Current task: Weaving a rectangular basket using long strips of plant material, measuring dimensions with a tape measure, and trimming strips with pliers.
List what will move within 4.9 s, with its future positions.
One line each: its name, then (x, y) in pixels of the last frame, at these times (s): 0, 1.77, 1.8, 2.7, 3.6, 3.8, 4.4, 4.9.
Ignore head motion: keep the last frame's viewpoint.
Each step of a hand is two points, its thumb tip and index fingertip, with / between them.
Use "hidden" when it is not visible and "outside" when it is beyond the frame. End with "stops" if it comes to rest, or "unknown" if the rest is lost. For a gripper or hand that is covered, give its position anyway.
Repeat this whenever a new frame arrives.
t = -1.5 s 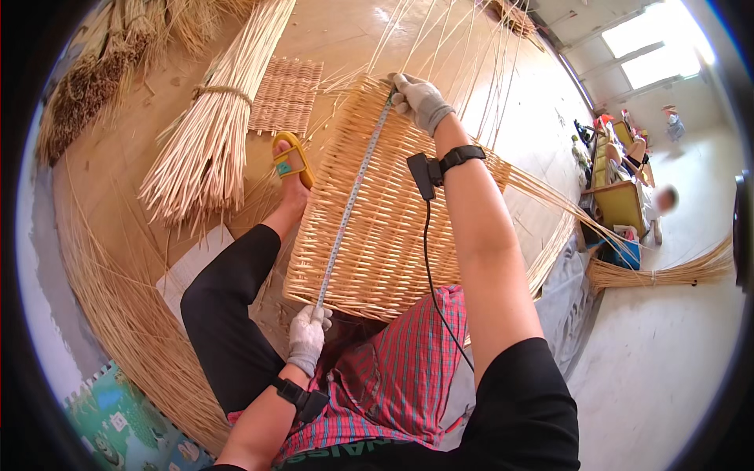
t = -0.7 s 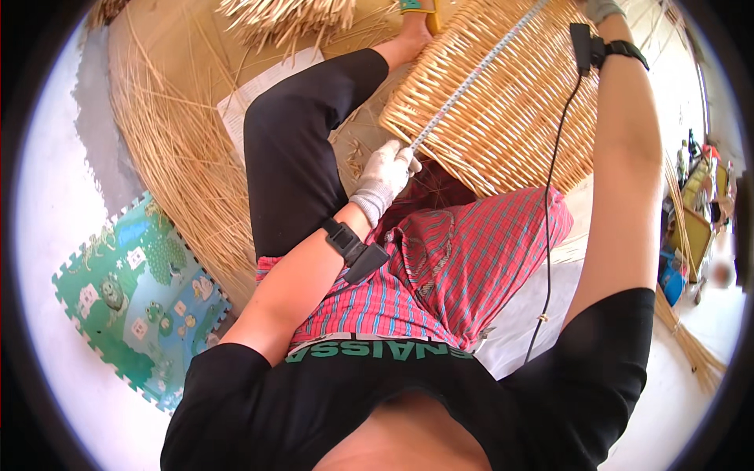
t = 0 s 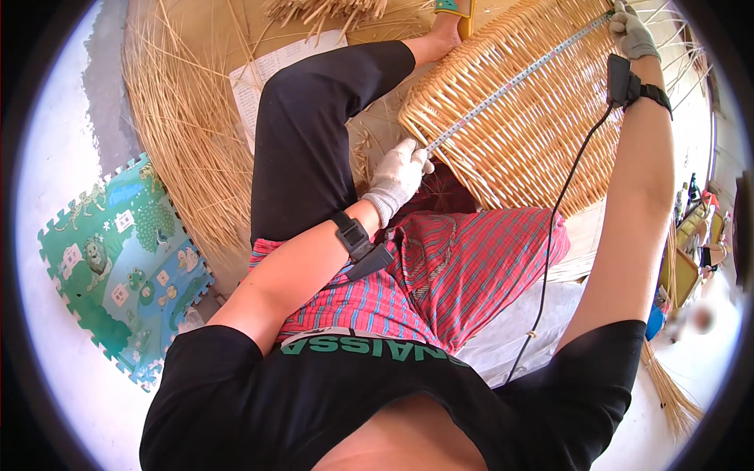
woven wicker basket: (518, 106) (529, 121) (529, 122) (524, 127) (524, 129) (525, 110) (547, 100) (581, 129)
tape measure: (512, 85) (545, 127) (545, 127) (545, 132) (555, 152) (559, 145) (564, 145) (560, 232)
left hand: (423, 152)/(426, 160) (463, 188)/(465, 196) (463, 188)/(466, 197) (462, 194)/(467, 198) (475, 202)/(470, 214) (470, 205)/(462, 218) (468, 202)/(468, 205) (508, 133)/(514, 105)
right hand: (614, 7)/outside (630, 35)/(634, 42) (630, 35)/(636, 44) (631, 43)/(635, 47) (645, 67)/(644, 72) (634, 70)/(636, 72) (587, 162)/(580, 150) (601, 260)/(588, 244)

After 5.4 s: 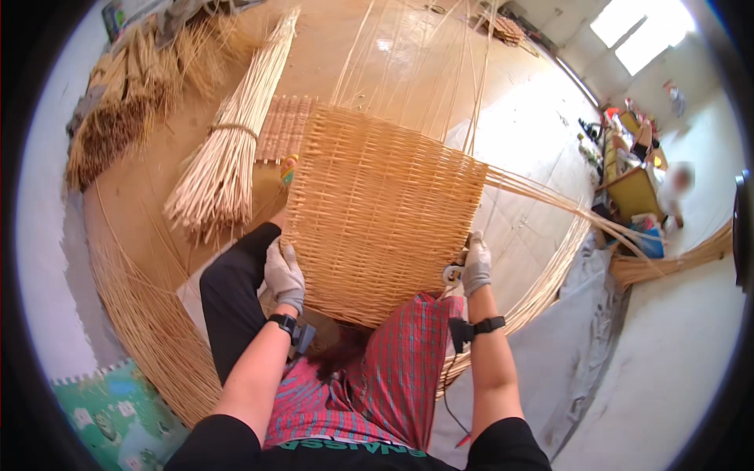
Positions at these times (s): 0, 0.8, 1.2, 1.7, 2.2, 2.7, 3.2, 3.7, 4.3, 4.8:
woven wicker basket: (383, 214) (411, 242) (411, 249) (409, 255) (415, 250) (416, 247) (412, 247) (421, 250) (442, 259) (445, 259)
tape measure: (452, 276) (460, 303) (453, 305) (488, 294) (485, 153) (489, 153) (491, 153) (584, 241) (606, 306) (602, 234)
left hand: (288, 243)/(283, 237) (409, 291)/(391, 250) (425, 301)/(409, 251) (453, 355)/(453, 326) (456, 363)/(464, 340) (458, 362)/(465, 341) (455, 361)/(466, 340) (455, 363)/(463, 343) (449, 360)/(454, 338) (450, 359)/(454, 333)
right hand: (479, 230)/(463, 234) (488, 278)/(469, 261) (472, 288)/(460, 266) (484, 253)/(480, 258) (461, 131)/(460, 148) (464, 135)/(462, 148) (464, 133)/(462, 147) (559, 209)/(561, 231) (581, 283)/(587, 285) (590, 241)/(585, 250)

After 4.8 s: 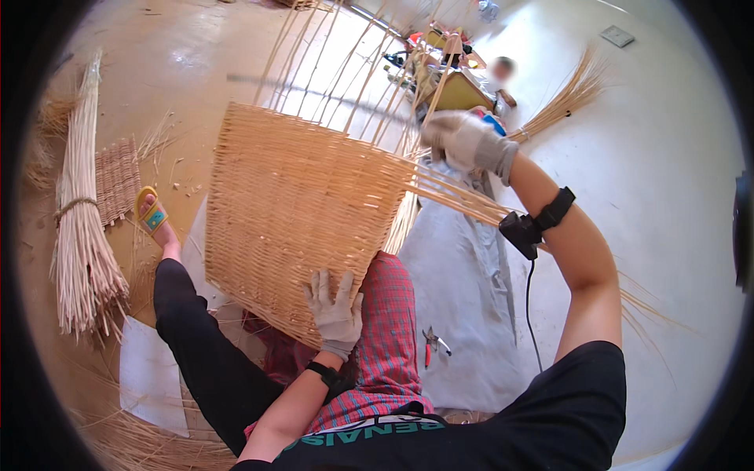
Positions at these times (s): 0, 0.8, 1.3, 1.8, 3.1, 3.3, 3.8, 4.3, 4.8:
woven wicker basket: (304, 212) (311, 214) (222, 234) (227, 234) (255, 230) (253, 244) (246, 242) stops
tape measure: (430, 130) (387, 296) (364, 375) stops
long willow strip: hidden hidden hidden hidden hidden (92, 67) (401, 148) (414, 226) (195, 13)
left hand: (360, 295)/(348, 272) (271, 240)/(252, 202) (177, 283)/(153, 256) (179, 281)/(157, 259) (175, 221)/(157, 210) (181, 174)/(159, 152) (187, 167)/(157, 168) (204, 161)/(165, 170) (199, 155)/(165, 145)
right hand: (420, 137)/(420, 147) (362, 400)/(354, 391) (281, 254)/(295, 214) (289, 262)/(292, 234) (99, 321)/(81, 301) (124, 198)/(134, 190) (292, 139)/(283, 142) (288, 153)/(275, 143) (180, 65)/(187, 46)

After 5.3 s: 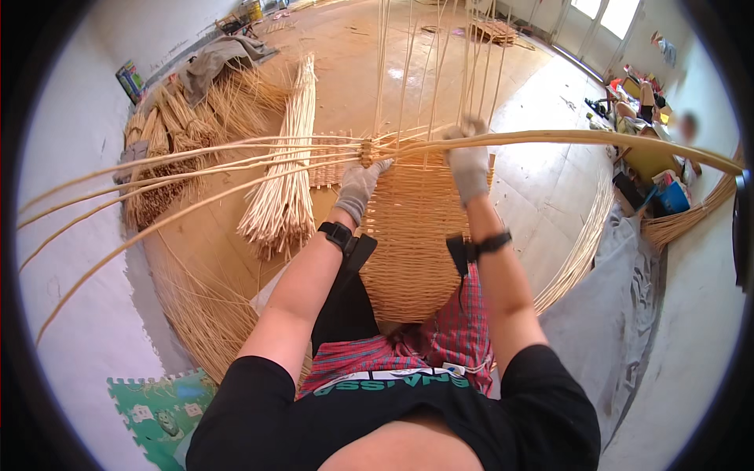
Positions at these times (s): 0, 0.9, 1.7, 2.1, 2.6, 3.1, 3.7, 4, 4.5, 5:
long willow strip: hidden hidden hidden hidden hidden (200, 93) (579, 152) (579, 154) (579, 158) (578, 161)
left hand: (392, 158)/(369, 174) (430, 165)/(417, 173) (436, 158)/(426, 161) (426, 181)/(426, 149) (425, 191)/(431, 164) (369, 159)/(356, 162) (408, 156)/(406, 149) (402, 154)/(400, 153) (409, 155)/(399, 154) (436, 162)/(416, 136)
right hand: (444, 131)/(459, 118) (423, 134)/(425, 121) (508, 322)/(511, 315) (506, 195)/(512, 184) (463, 162)/(477, 154) (297, 136)/(304, 133) (468, 139)/(473, 133) (447, 93)/(460, 69) (465, 111)/(481, 90) (495, 141)/(498, 138)

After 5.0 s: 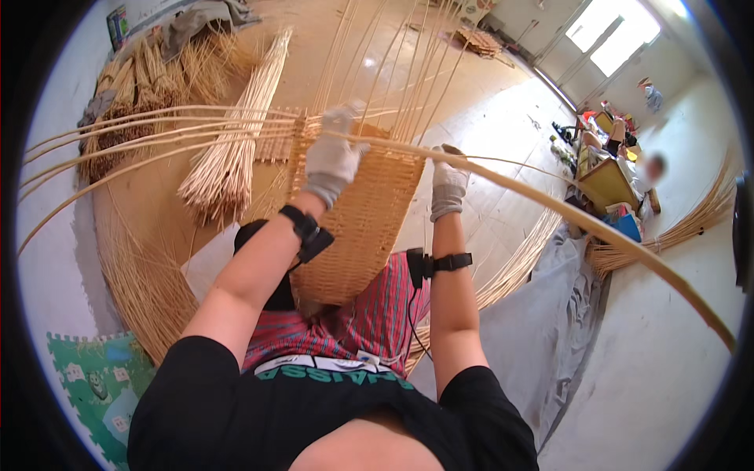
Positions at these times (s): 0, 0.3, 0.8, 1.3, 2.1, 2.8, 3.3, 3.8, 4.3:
woven wicker basket: (356, 212) (351, 214) (338, 203) (358, 209) (341, 210) (341, 207) (351, 208) (347, 212) (335, 212)
long willow strip: (518, 164) (516, 169) (513, 177) (489, 172) (489, 172) (489, 172) (489, 172) (489, 172) hidden
long willow strip: (565, 212) (565, 212) (565, 212) (565, 212) (426, 157) (357, 44) (506, 210) (507, 221) (509, 233)
long willow strip: hidden hidden hidden hidden hidden (511, 127) (511, 127) (511, 127) (505, 178)
left hand: (373, 146)/(357, 117) (386, 180)/(394, 152) (420, 174)/(405, 149) (358, 171)/(344, 150) (324, 137)/(314, 124) (325, 124)/(325, 115) (341, 129)/(337, 114) (375, 139)/(361, 149) (309, 178)/(293, 150)
right hand: (438, 135)/(442, 133) (431, 148)/(433, 145) (444, 160)/(443, 161) (410, 171)/(408, 173) (390, 143)/(381, 138) (362, 64)/(382, 40) (438, 169)/(441, 166) (440, 121)/(442, 116) (352, 104)/(363, 106)

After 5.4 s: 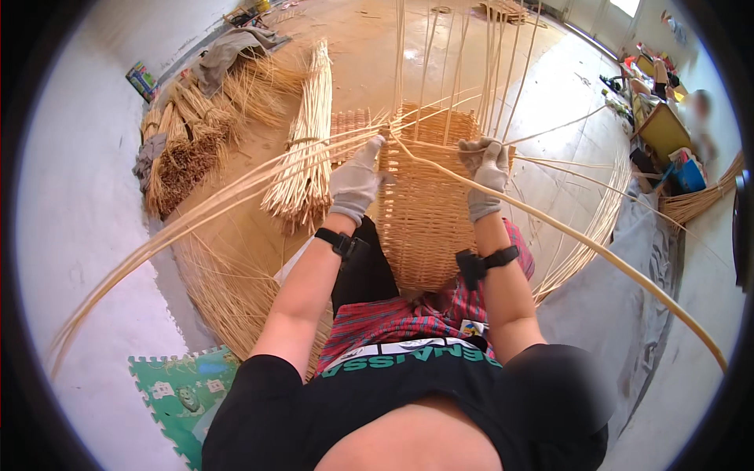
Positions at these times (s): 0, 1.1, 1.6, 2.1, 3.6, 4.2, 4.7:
woven wicker basket: (436, 203) (438, 196) (436, 195) (436, 179) (435, 190) (435, 188) (443, 188)
left hand: (386, 180)/(378, 145) (486, 166)/(487, 142) (473, 137)/(474, 136) (538, 129)/(538, 113) (399, 139)/(393, 129) (401, 139)/(387, 126) (387, 163)/(367, 146)
right hand: (493, 137)/(479, 136) (515, 106)/(521, 98) (488, 117)/(488, 107) (509, 119)/(522, 118) (472, 121)/(489, 96) (459, 145)/(474, 123) (418, 166)/(431, 119)

